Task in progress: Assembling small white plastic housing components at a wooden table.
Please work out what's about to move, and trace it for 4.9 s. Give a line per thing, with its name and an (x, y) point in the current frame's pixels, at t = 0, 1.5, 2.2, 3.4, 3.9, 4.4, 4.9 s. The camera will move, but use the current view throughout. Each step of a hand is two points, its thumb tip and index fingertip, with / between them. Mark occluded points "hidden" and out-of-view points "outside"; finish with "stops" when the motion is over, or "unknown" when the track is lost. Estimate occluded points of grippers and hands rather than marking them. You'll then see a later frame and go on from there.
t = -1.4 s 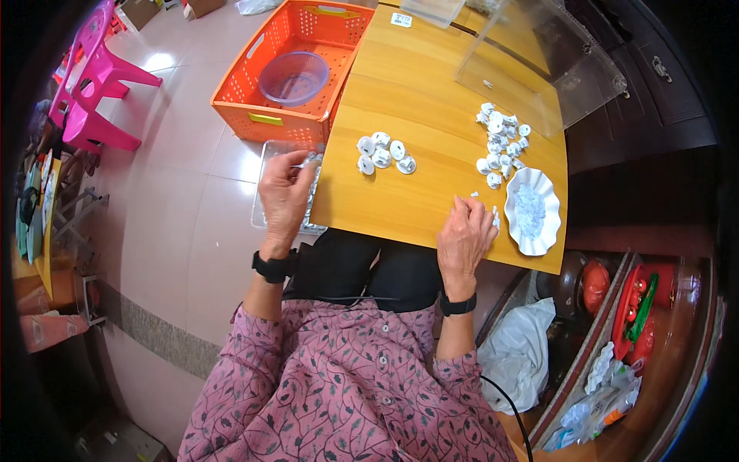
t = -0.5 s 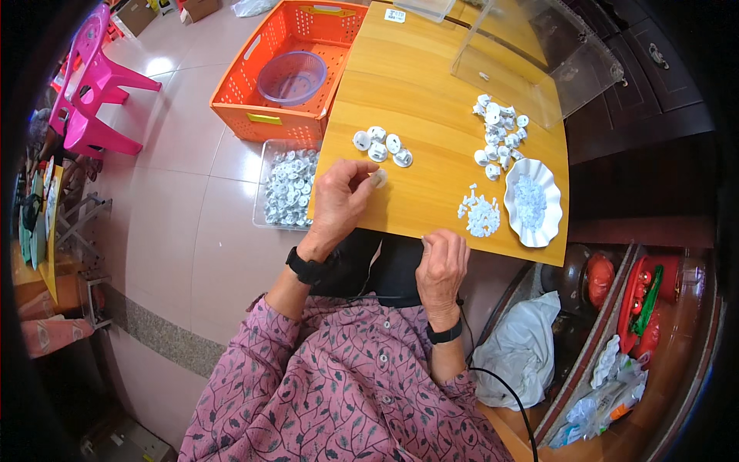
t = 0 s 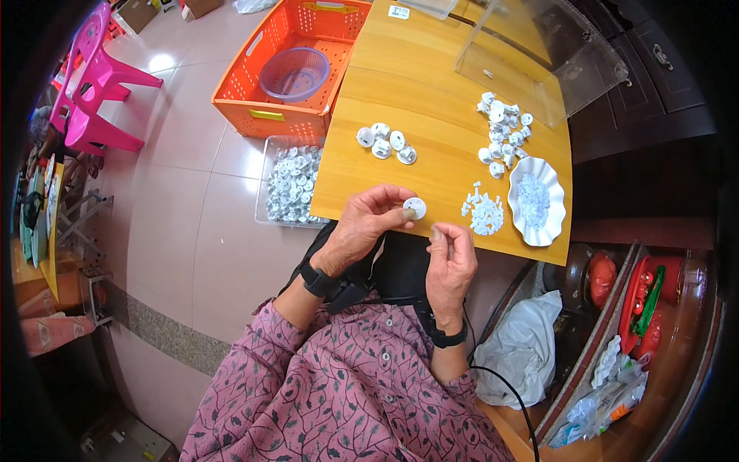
white round plastic housing: (413, 209) (420, 222) (420, 222) (413, 218) (415, 220) (409, 220) (364, 188)
left hand: (408, 210)/(414, 197) (413, 224)/(422, 210) (407, 212)/(421, 208) (403, 210)/(414, 205) (408, 216)/(416, 211) (398, 210)/(410, 209) (356, 183)/(364, 176)
right hand: (436, 232)/(437, 230) (431, 232)/(436, 224) (428, 233)/(439, 222) (424, 229)/(429, 225) (419, 229)/(427, 228) (416, 227)/(418, 232) (415, 230)/(419, 232)

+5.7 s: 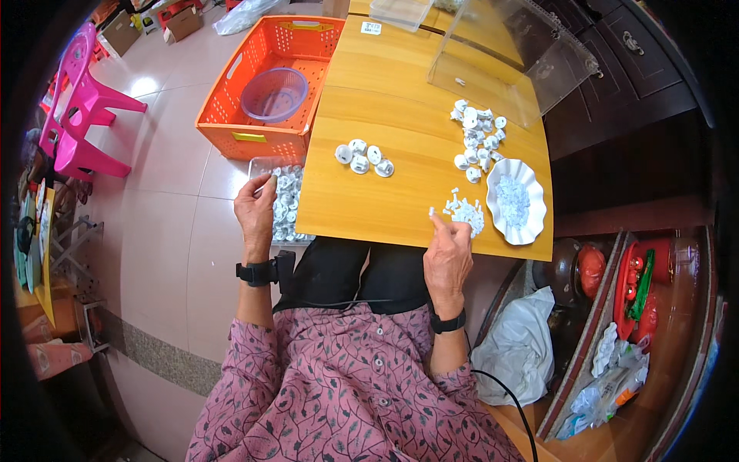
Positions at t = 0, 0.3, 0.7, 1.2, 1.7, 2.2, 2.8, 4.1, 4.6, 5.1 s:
white round plastic housing: (344, 154) (344, 154) (344, 154) (344, 154) (344, 154) (344, 154) (344, 162) (399, 227) stops
small white plastic pin: (431, 211) (425, 212) (425, 212) (428, 218) (430, 225) (425, 232) (422, 240) hidden hidden hidden
left hand: (274, 177)/(271, 176) (291, 176)/(287, 171) (375, 207)/(381, 198) (410, 222)/(425, 212) (408, 213)/(415, 206) (353, 174)/(349, 163) (343, 165)/(334, 165) (391, 235)/(397, 216) (395, 241)/(396, 221) (394, 244)/(396, 221)
right hand: (441, 234)/(443, 220) (440, 231)/(443, 220) (434, 232)/(433, 217) (434, 234)/(432, 222) (435, 237)/(438, 229) (423, 252)/(430, 236) (427, 249)/(429, 243) (409, 232)/(415, 232) stops

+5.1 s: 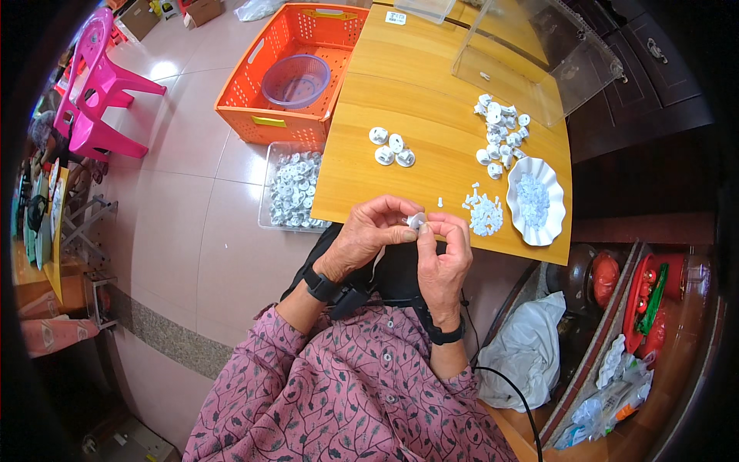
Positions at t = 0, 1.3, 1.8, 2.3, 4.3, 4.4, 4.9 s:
small white plastic pin: (440, 202) (440, 202) (440, 202) (440, 202) (441, 220) stops
left hand: (411, 235)/(414, 212) (408, 236)/(411, 218) (410, 237)/(413, 218) (407, 238)/(411, 218) (380, 161)/(376, 152) (383, 162)/(380, 151) (390, 170)/(385, 154)
right hand: (424, 227)/(432, 227) (420, 230)/(426, 232) (420, 230)/(426, 231) (419, 231)/(423, 234) (440, 237)/(444, 224) (440, 238)/(444, 225) (437, 244)/(442, 228)

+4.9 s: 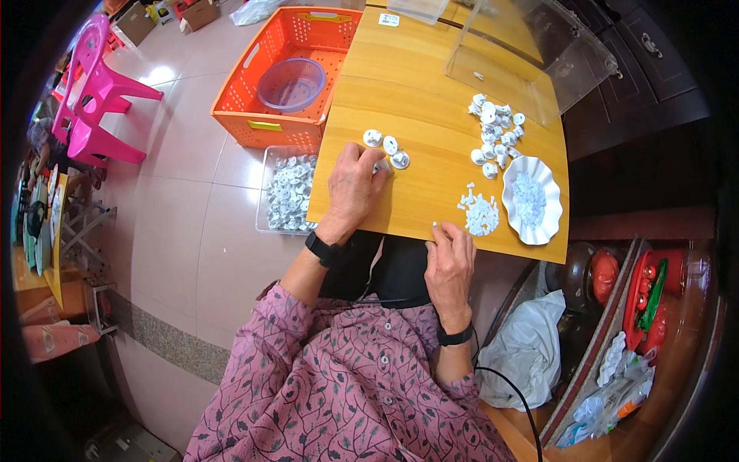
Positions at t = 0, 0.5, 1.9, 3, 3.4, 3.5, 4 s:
white round plastic housing: (380, 166) (397, 187) (410, 221) (406, 230) stops
left hand: (385, 172)/(380, 156) (393, 192)/(395, 179) (399, 224)/(411, 207) (406, 238)/(415, 220) stops
right hand: (433, 245)/(437, 229) (436, 245)/(438, 239) (420, 226)/(427, 226) (418, 232)/(425, 232) (417, 232)/(423, 235) stops

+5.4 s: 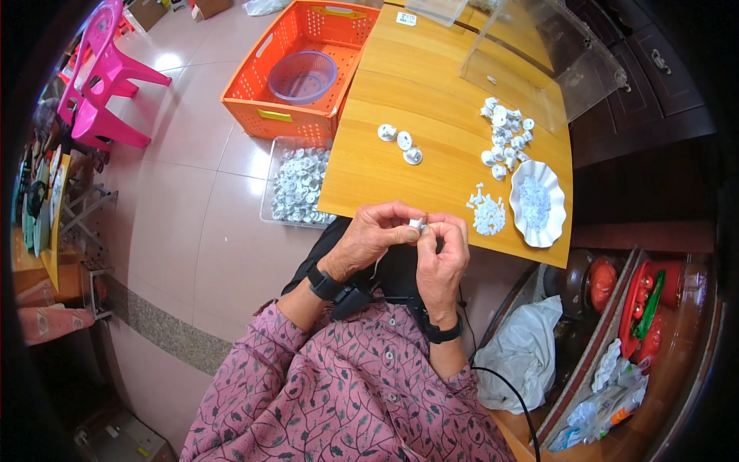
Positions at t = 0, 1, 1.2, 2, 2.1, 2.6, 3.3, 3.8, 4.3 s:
white round plastic housing: (417, 225) (409, 224) (406, 225) (396, 209) stops
left hand: (415, 234)/(421, 217) (405, 235)/(414, 214) (403, 237)/(411, 215) (392, 216)/(399, 199) (392, 216)/(399, 199) (390, 214)/(397, 196) (391, 210)/(398, 194) stops
right hand: (425, 230)/(431, 232) (417, 228)/(421, 229) (414, 229)/(419, 230) (438, 222)/(440, 222) (436, 221)/(442, 222) (438, 216)/(446, 214) (452, 215)/(453, 214) (454, 215)/(454, 215) (411, 210)/(416, 208)

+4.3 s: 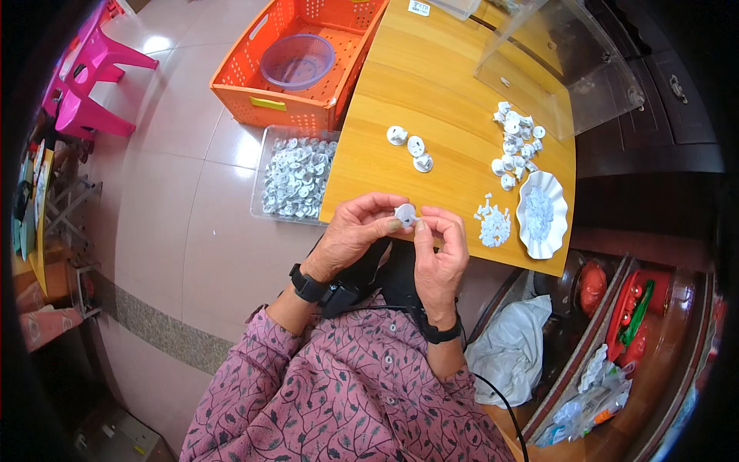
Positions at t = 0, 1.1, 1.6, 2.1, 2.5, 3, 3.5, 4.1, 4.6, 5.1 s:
white round plastic housing: (405, 215) (404, 217) (402, 219) (404, 220) (402, 221) (403, 221) (402, 220) (402, 218) (340, 188) (288, 169)
left hand: (396, 220)/(404, 201) (399, 229)/(406, 205) (401, 232)/(407, 208) (401, 233)/(408, 210) (400, 235)/(407, 212) (399, 231)/(407, 211) (399, 232)/(407, 211) (397, 227)/(406, 210) (335, 191)/(340, 173) (286, 167)/(284, 162)
right hand: (421, 223)/(426, 221) (415, 223)/(422, 224) (414, 225)/(420, 224) (414, 227)/(419, 226) (413, 226)/(416, 226) (414, 226)/(418, 227) (411, 227)/(416, 227) (412, 223)/(415, 225) (452, 232)/(455, 232) (450, 228)/(454, 220)

